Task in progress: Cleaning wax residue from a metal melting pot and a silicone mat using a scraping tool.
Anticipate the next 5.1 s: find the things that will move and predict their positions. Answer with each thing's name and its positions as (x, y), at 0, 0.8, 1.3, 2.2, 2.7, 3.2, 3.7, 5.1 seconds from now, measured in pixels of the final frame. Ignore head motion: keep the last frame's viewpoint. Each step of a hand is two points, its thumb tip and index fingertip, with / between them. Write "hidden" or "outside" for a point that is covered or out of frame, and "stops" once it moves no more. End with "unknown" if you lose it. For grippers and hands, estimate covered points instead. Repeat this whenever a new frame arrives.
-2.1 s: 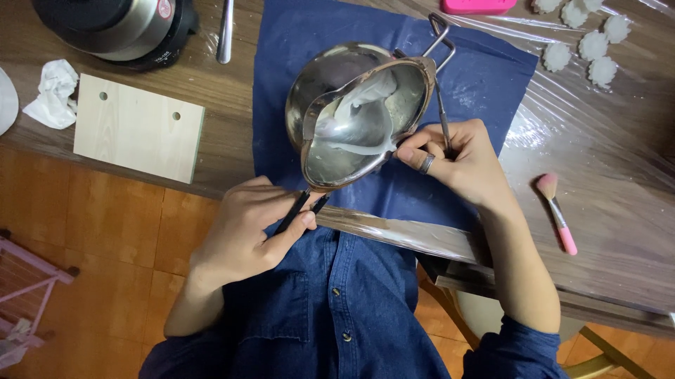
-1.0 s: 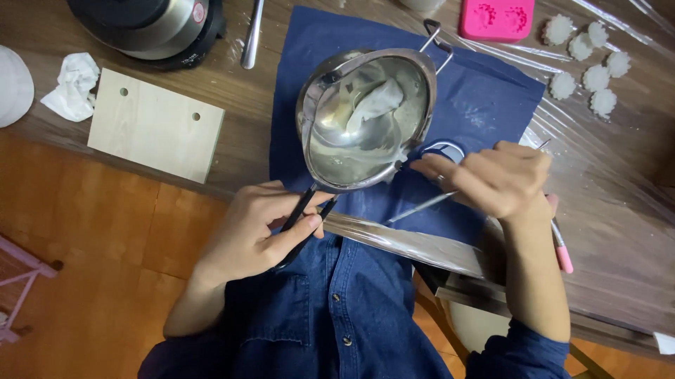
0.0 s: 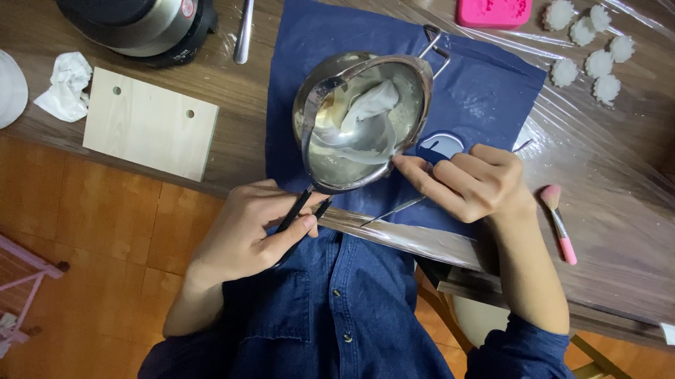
steel melting pot with black handle: (361, 121) (357, 120) (368, 128) (372, 136) outside outside outside outside
thin metal scraping tool: (445, 187) (442, 182) (444, 183) (456, 173) (473, 131) (487, 109) (528, 65) (498, 105)
left hand: (315, 216)/(324, 219) (314, 217)/(325, 211) (319, 219)/(322, 230) (325, 221)/(319, 235) (172, 140)/(197, 102) (46, 54)/(79, 13) (1, 47)/(66, 21) (382, 83)/(398, 85)
right hand: (412, 153)/(398, 155) (409, 150)/(408, 156) (410, 151)/(410, 155) (439, 137)/(420, 118) (477, 95)/(473, 87) (467, 96)/(486, 71) (530, 82)/(514, 79) (530, 76)/(498, 100)

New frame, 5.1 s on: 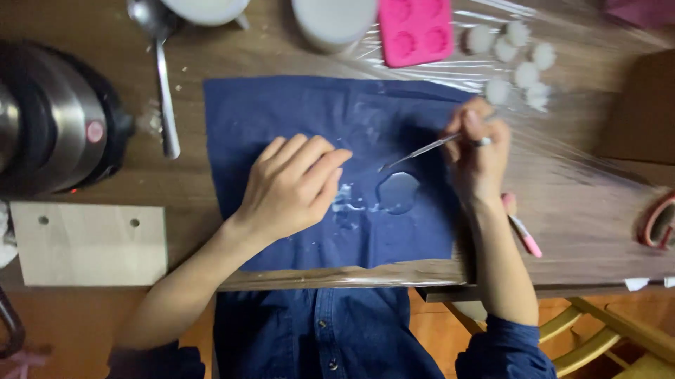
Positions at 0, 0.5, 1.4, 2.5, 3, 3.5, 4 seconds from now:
left hand: (332, 161)/(348, 160) (334, 178)/(334, 190) (346, 202)/(329, 213) (343, 199)/(332, 209) (341, 200)/(330, 211) (348, 186)/(347, 185) (359, 194)/(348, 196)
right hand: (473, 110)/(448, 131) (447, 127)/(442, 160) (422, 141)/(418, 171) (421, 146)/(419, 173) (420, 145)/(417, 173) (439, 140)/(431, 166) (439, 144)/(428, 165)

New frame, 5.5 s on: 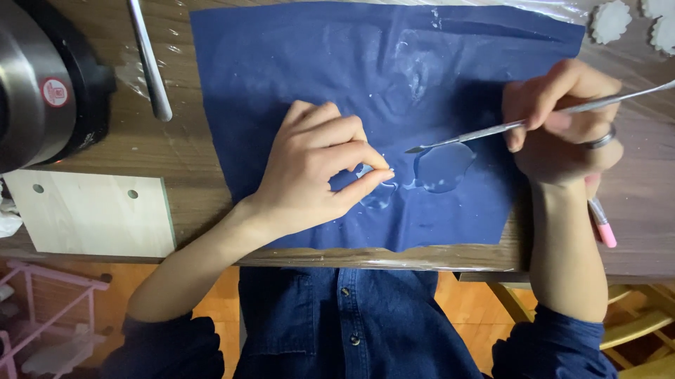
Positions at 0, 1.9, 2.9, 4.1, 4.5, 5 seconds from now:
thin metal scraping tool: (538, 119) (634, 153) (552, 265) (552, 251) (556, 242) (560, 248)
left hand: (394, 165)/(378, 172) (374, 176)/(384, 187) (368, 241)/(374, 224) (400, 252)/(403, 249) stops
right hand: (546, 123)/(538, 123) (590, 210)/(587, 210) (489, 250)/(513, 254) (486, 232)/(510, 246) (490, 225)/(512, 240) (484, 230)/(515, 242)

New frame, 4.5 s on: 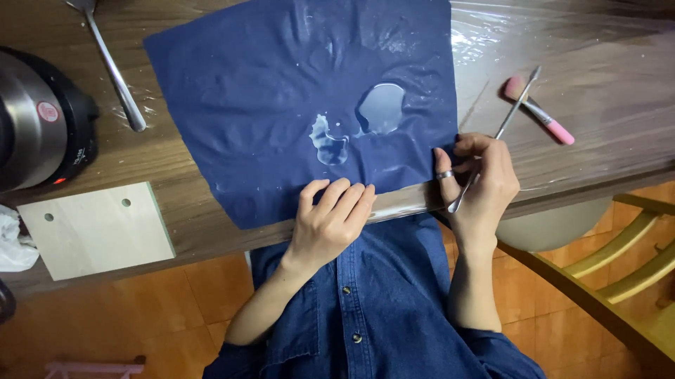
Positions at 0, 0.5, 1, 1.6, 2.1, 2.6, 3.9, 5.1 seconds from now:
thin metal scraping tool: (497, 137) (497, 137) (674, 270) hidden hidden hidden (598, 242) (591, 246)
dark wooden drawer: (559, 196) (559, 196) (559, 196) (557, 200) (561, 203) (559, 222) (553, 224) (551, 223)
left hand: (369, 193)/(372, 191) (368, 193)/(373, 192) (360, 188)/(367, 195) (347, 191)/(351, 199) (346, 185)/(350, 190) (353, 189)/(356, 193) stops
right hand: (439, 145)/(461, 150) (432, 147)/(461, 148) outside/(671, 254) (519, 199)/(526, 214) (519, 212)/(538, 220) (534, 222)/(555, 228) (532, 220)/(564, 238) (524, 223)/(556, 223)

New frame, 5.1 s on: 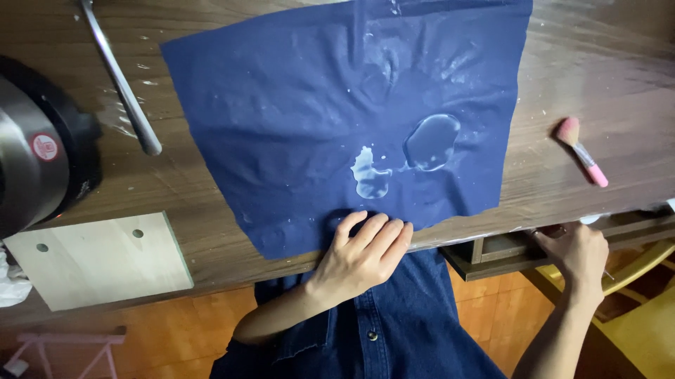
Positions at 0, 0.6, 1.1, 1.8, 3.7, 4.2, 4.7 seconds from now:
right hand: (533, 234)/(565, 237) (537, 232)/(570, 241) (541, 230)/(565, 242) (559, 229)/(566, 237) (535, 230)/(570, 243) (552, 222)/(568, 234) (535, 229)/(570, 247)

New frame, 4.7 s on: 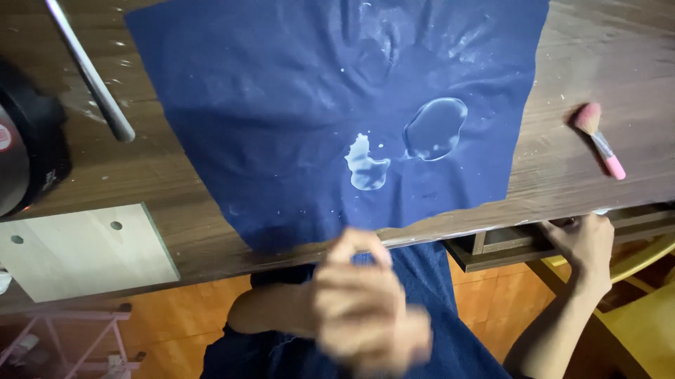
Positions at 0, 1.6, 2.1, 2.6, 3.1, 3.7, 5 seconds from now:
thin metal scraping tool: hidden hidden hidden hidden (674, 106) (645, 47) (645, 47)
dark wooden drawer: (570, 235) (577, 217) (577, 218) (574, 210) stops
left hand: (391, 286)/(394, 325) (422, 234)/(396, 247) (410, 223)/(411, 226) (415, 223)/(418, 218) (436, 231)/(435, 221) (438, 231)/(434, 217) (430, 230)/(426, 216)
right hand: (539, 223)/(575, 243) (579, 216)/(567, 232) (579, 222)/(560, 228) (639, 236)/(613, 250) (615, 175)/(586, 144) (527, 171)/(545, 154) (532, 125)/(540, 94)

